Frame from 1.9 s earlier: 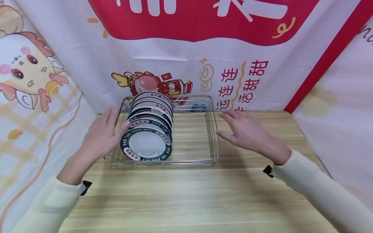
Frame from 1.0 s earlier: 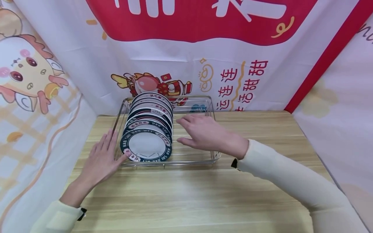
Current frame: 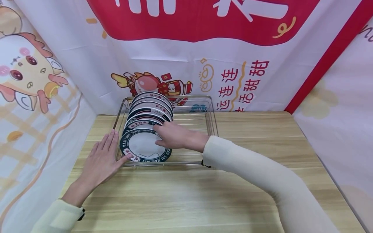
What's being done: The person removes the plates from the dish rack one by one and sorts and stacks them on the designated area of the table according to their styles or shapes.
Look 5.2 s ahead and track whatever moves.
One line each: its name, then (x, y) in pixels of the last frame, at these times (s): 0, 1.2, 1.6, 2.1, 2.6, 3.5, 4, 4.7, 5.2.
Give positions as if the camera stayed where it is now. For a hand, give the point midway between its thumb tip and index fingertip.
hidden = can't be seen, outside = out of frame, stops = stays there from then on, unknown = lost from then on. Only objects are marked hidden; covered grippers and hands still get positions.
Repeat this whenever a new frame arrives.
white plate with green lettered rim: (146, 144) (147, 139) (160, 120) (199, 91) (237, 84) (249, 113) (245, 121) (239, 125) (234, 125)
right hand: (151, 138) (156, 132) (173, 115) (213, 91) (247, 83) (257, 113) (252, 123) (247, 130) (243, 132)

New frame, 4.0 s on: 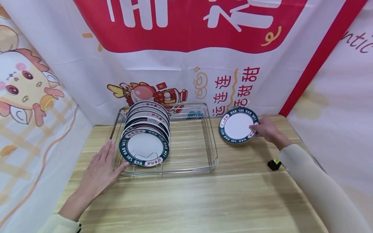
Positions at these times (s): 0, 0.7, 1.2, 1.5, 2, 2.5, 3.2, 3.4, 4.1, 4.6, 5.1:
white plate with green lettered rim: (239, 125) (234, 129) (229, 130) stops
right hand: (247, 127) (242, 134) (239, 136) (237, 137) (237, 139) (241, 137) (219, 115) (205, 114) (156, 129) (148, 136) (144, 137)

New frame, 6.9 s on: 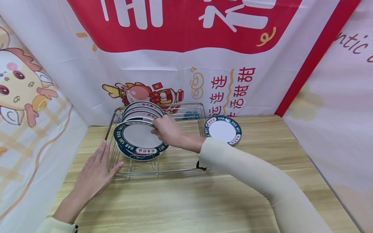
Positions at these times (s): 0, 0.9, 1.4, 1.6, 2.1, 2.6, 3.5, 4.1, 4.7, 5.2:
white plate with green lettered rim: (141, 138) (173, 109) (196, 94) (205, 93) (229, 94) (237, 105) (240, 119) (239, 123) (231, 128) (227, 128)
right hand: (148, 130) (183, 105) (205, 91) (215, 90) (237, 93) (244, 104) (247, 117) (249, 122) (242, 130) (237, 132)

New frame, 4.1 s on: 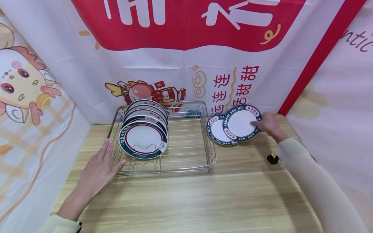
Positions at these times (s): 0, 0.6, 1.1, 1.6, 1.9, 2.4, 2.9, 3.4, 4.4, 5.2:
white plate with green lettered rim: (242, 122) (234, 127) (229, 128) (226, 129) stops
right hand: (252, 121) (244, 129) (240, 131) (237, 134) (235, 135) (236, 133) (236, 125) (209, 113) (146, 126) (144, 132)

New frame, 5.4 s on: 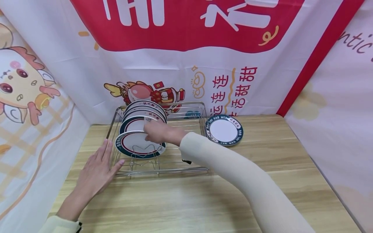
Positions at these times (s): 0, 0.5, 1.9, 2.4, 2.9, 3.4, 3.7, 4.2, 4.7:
green-rimmed plate with red ring: (140, 144) (140, 145) (167, 115) (206, 95) (253, 95) (274, 114) (277, 121) (274, 127) (273, 130)
right hand: (144, 138) (144, 140) (174, 113) (214, 95) (258, 95) (281, 115) (285, 123) (281, 130) (281, 136)

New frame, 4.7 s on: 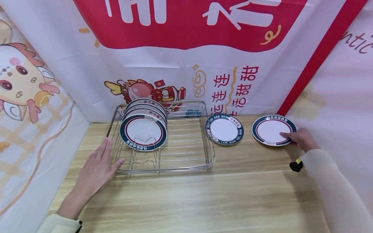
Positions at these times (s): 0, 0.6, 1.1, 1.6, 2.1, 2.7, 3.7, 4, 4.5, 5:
right hand: (281, 136) (279, 138) (280, 141) (280, 142) (273, 132) (234, 106) (157, 115) (148, 120) (144, 122) (146, 127)

